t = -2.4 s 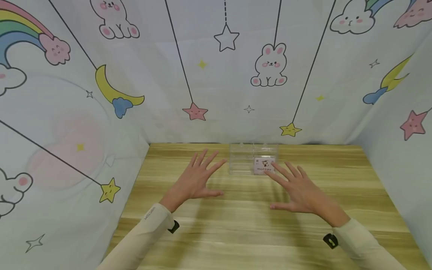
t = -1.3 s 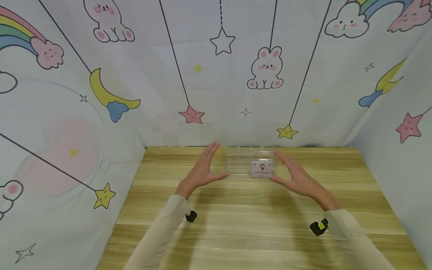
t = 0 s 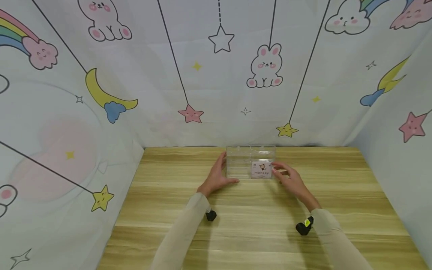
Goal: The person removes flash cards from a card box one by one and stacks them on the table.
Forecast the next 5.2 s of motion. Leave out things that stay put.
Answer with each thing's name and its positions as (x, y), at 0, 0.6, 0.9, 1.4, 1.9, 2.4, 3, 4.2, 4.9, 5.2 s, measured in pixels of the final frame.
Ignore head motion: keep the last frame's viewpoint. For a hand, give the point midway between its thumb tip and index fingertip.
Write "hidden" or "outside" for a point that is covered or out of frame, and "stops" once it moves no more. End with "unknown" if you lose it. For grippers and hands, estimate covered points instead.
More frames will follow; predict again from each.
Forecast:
pink monkey flash card: (262, 170) (262, 170) (262, 170) (262, 170) (262, 171) (262, 171) (267, 168) (273, 194) stops
right hand: (267, 166) (268, 167) (268, 167) (268, 167) (267, 168) (264, 167) (271, 162) (272, 184) (268, 192) (268, 193)

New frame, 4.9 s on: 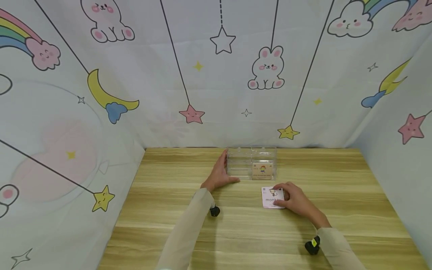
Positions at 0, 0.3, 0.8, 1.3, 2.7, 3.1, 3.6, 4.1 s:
right hand: (268, 195) (268, 196) (268, 196) (269, 194) (266, 173) stops

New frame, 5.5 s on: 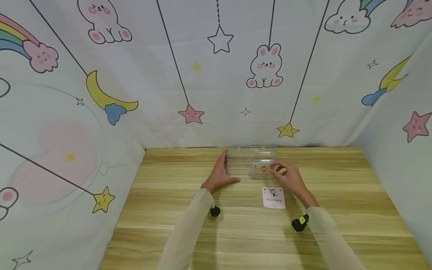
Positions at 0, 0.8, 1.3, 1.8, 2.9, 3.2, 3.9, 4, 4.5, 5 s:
peach flash card with child picture: (263, 171) (272, 172) (276, 176) (277, 186) (274, 194) stops
right hand: (265, 168) (269, 164) (273, 169) (274, 178) (271, 186) (271, 187) stops

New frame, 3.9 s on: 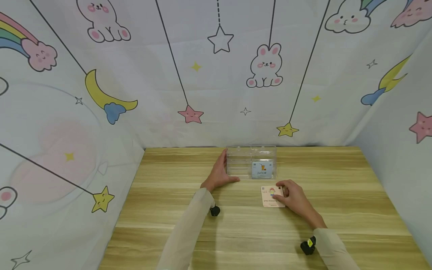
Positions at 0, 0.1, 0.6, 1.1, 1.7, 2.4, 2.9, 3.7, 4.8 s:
right hand: (270, 190) (270, 190) (270, 191) (270, 190) (269, 182) (266, 172) (265, 170) (266, 170) (262, 169)

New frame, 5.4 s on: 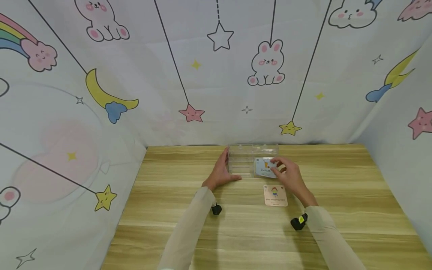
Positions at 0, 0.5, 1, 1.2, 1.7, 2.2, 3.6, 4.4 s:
blue juice flash card: (266, 168) (270, 170) (273, 176) (274, 180) (275, 189) (276, 193) stops
right hand: (266, 165) (268, 166) (270, 170) (271, 173) (272, 182) (273, 185) stops

